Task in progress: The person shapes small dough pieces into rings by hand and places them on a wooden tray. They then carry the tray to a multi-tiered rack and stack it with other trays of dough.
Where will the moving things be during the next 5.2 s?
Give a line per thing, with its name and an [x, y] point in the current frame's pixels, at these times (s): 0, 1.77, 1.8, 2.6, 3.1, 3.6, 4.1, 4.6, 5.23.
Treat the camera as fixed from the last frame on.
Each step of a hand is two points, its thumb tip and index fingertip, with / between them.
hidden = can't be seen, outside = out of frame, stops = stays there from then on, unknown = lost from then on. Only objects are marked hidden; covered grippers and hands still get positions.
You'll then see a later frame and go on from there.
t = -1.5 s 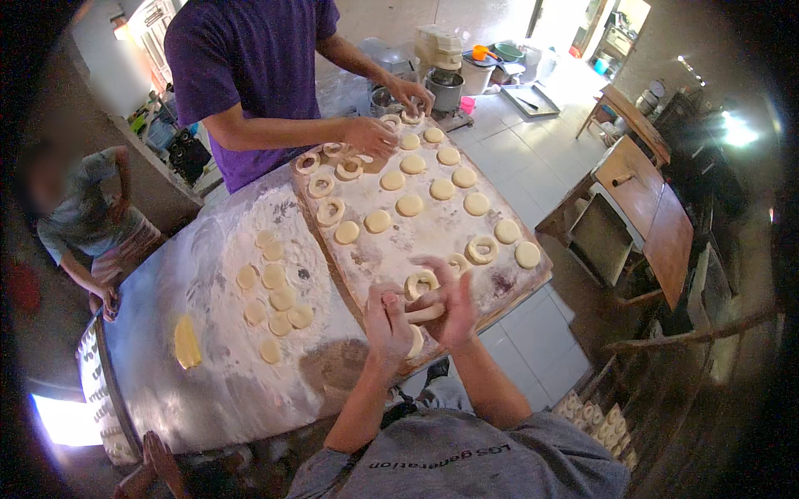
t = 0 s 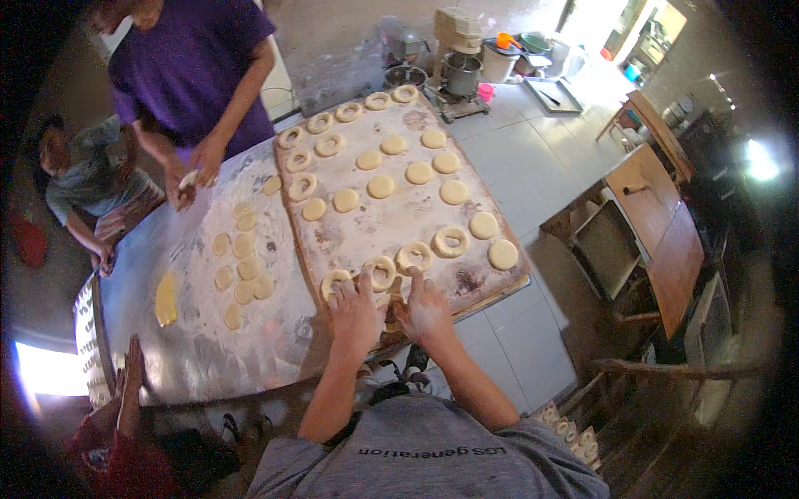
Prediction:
dough piece: [503, 254] [234, 279] [237, 277] [373, 295] [446, 297] [434, 282] [430, 294] stops
dough piece: [483, 226] hidden hidden hidden hidden hidden [273, 287] [256, 298] [282, 296]
left hand: [384, 307]/[365, 270] [247, 282]/[239, 268] [245, 283]/[236, 268] [350, 271]/[356, 267] [429, 272]/[426, 260] [426, 292]/[410, 254] [261, 309]/[255, 303] [251, 307]/[248, 295] [259, 285]/[271, 275]
right hand: [402, 306]/[416, 271] [260, 270]/[254, 244] [255, 275]/[251, 248] [407, 254]/[376, 237] [485, 270]/[450, 245] [437, 289]/[459, 251] [282, 287]/[283, 274] [262, 287]/[256, 264] [275, 273]/[268, 253]

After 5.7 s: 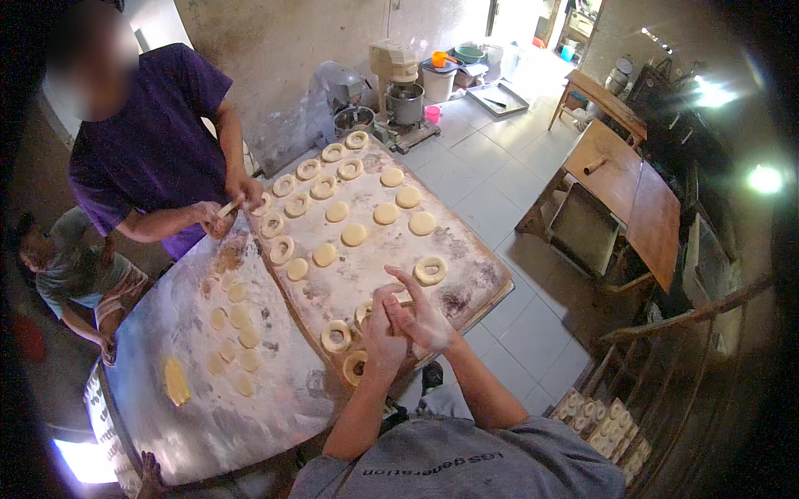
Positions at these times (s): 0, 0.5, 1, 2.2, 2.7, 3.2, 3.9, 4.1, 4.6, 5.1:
dough piece: [402, 303] [471, 290] [455, 289] [461, 297] stops
dough piece: hidden hidden hidden [235, 361] [285, 350] [435, 273] [466, 244] [461, 239] [461, 246] [461, 246]
left hand: [388, 295]/[395, 291] [461, 265]/[445, 262] [448, 296]/[435, 264] [238, 367]/[230, 363] [266, 340]/[277, 332] [425, 258]/[425, 257] [457, 219]/[439, 202] [452, 241]/[441, 215] [310, 331]/[294, 325] [243, 392]/[242, 388]
right hand: [393, 299]/[390, 285] [476, 261]/[468, 251] [459, 289]/[469, 259] [242, 359]/[236, 339] [280, 321]/[275, 308] [444, 249]/[425, 243] [471, 223]/[499, 203] [460, 244]/[483, 210] [313, 321]/[311, 315] [243, 386]/[239, 370]

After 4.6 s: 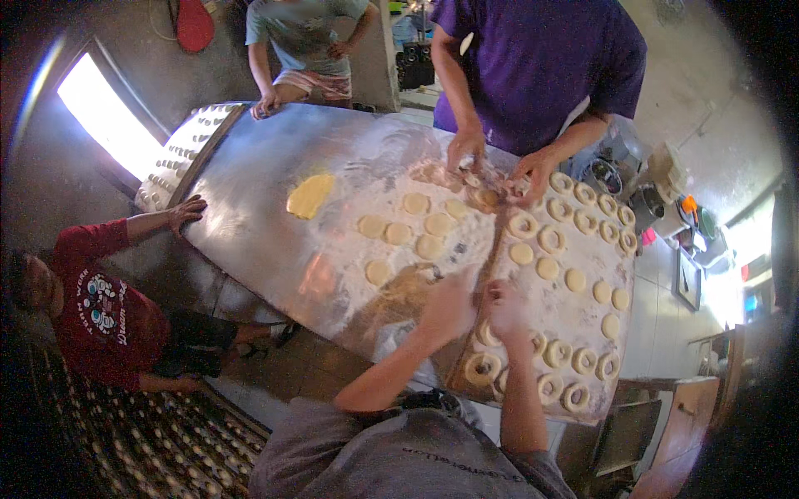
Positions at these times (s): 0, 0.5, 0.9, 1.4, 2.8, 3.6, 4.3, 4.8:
dough piece: [377, 271] [375, 265] [396, 261] [488, 305] [597, 399] stops
dough piece: [611, 326] [611, 326] [611, 326] [611, 326] [611, 326] [608, 320] [441, 267] [422, 249]
dough piece: [602, 292] [602, 292] [602, 292] [602, 292] [602, 292] [596, 285] [401, 265] hidden
left hand: [477, 299]/[468, 279] [369, 273]/[370, 268] [387, 263]/[384, 233] [482, 287]/[487, 278] [607, 382]/[617, 353] [604, 293]/[603, 278] [411, 276]/[408, 267] [418, 254]/[425, 232]
right hand: [488, 296]/[489, 290] [377, 271]/[387, 255] [395, 272]/[401, 252] [518, 288]/[507, 265] [605, 395]/[629, 394] [606, 318]/[613, 312] [447, 279]/[454, 272] [427, 267]/[434, 248]

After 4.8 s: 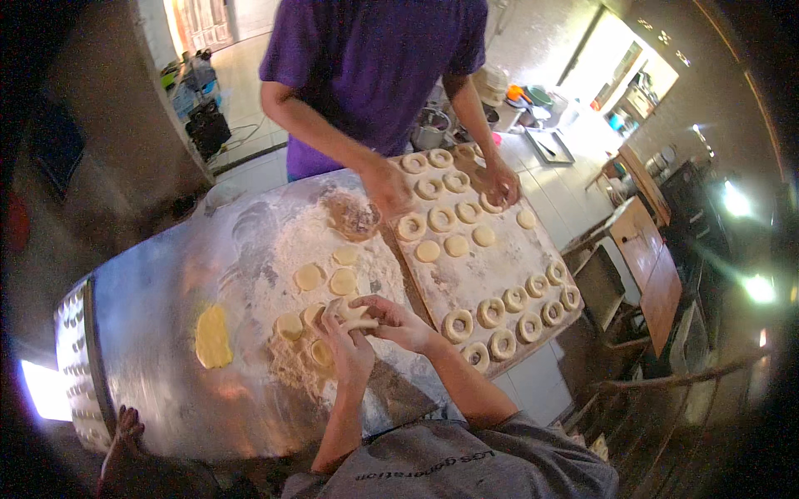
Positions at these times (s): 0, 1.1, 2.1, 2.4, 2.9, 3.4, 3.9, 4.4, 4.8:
dough piece: [357, 322] [494, 295] [445, 292] stops
dough piece: hidden hidden [322, 354] [322, 354] [350, 317] [387, 311] [479, 279] [500, 266] [477, 272]
left hand: [352, 324]/[345, 303] [469, 282]/[462, 281] [420, 261]/[392, 252] [430, 297]/[407, 266] [348, 332]/[342, 322] [379, 314]/[367, 294] [462, 269]/[452, 269] [481, 252]/[475, 252] [459, 247]/[434, 232]
right hand: [370, 329]/[361, 308] [485, 277]/[467, 269] [439, 273]/[447, 243] [432, 287]/[441, 252] [357, 321]/[357, 300] [399, 294]/[387, 287] [493, 247]/[462, 245] [509, 235]/[485, 229] [478, 243]/[490, 227]

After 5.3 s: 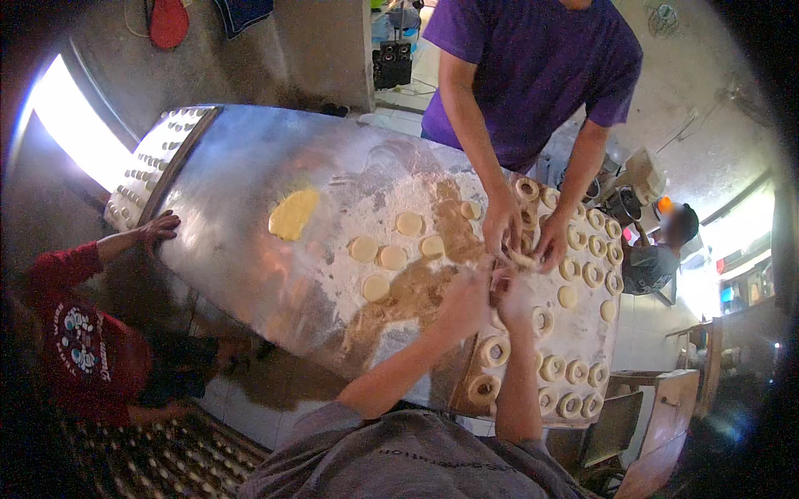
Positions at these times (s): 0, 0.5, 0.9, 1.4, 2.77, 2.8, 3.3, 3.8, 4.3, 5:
dough piece: [432, 246] [424, 257] [432, 262] [520, 313] [564, 338] [562, 334] stops
dough piece: [375, 287] [375, 287] [375, 287] [375, 287] [375, 287] [375, 287] [358, 279] [388, 281] [505, 314] [605, 355]
left hand: [487, 296]/[482, 259] [415, 266]/[413, 258] [434, 264]/[428, 240] [512, 277]/[520, 276] [546, 334]/[564, 299] [545, 336]/[563, 301] [359, 296]/[350, 287] [380, 285]/[381, 268] [502, 306]/[499, 296] [606, 328]/[601, 324]
right hand: [497, 282]/[499, 268] [428, 267]/[435, 259] [439, 276]/[444, 248] [538, 293]/[529, 279] [560, 336]/[584, 317] [564, 338]/[585, 321] [367, 288]/[378, 275] [391, 284]/[399, 262] [531, 311]/[513, 288] [630, 346]/[620, 326]

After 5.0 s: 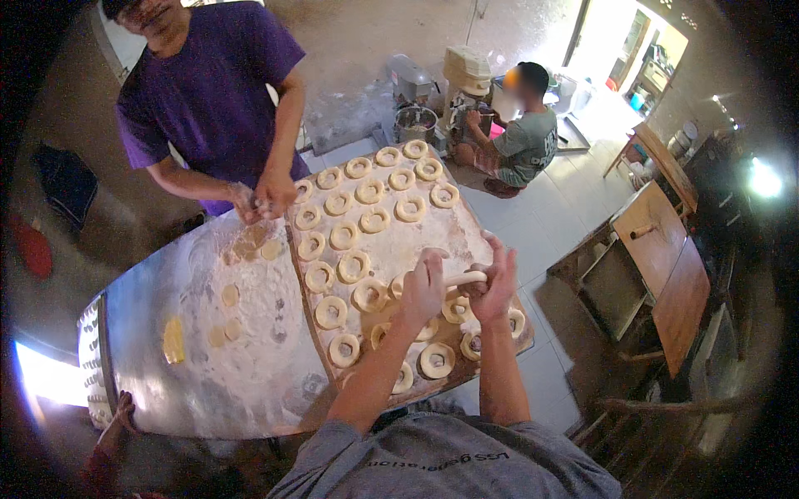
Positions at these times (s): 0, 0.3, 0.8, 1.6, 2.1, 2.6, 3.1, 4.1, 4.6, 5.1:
dough piece: [463, 278] [458, 254] [440, 269] stops
dough piece: [232, 329] [232, 329] [232, 329] [240, 340] [251, 330] [421, 283] [496, 262] [482, 255] stops
left hand: [440, 254]/[441, 251] [452, 241]/[434, 228] [423, 275]/[408, 245] [236, 349]/[234, 342] [237, 337]/[235, 318] [399, 260]/[402, 259] [483, 235]/[482, 234] [367, 331]/[366, 321] [281, 365]/[280, 354] [326, 394]/[321, 386]
right hand: [494, 246]/[473, 234] [461, 235]/[481, 222] [443, 251]/[456, 226] [246, 336]/[248, 310] [258, 308]/[260, 306] [454, 251]/[425, 247] [522, 238]/[503, 228] [502, 288]/[506, 287] [548, 374]/[553, 373] [539, 355]/[541, 351]

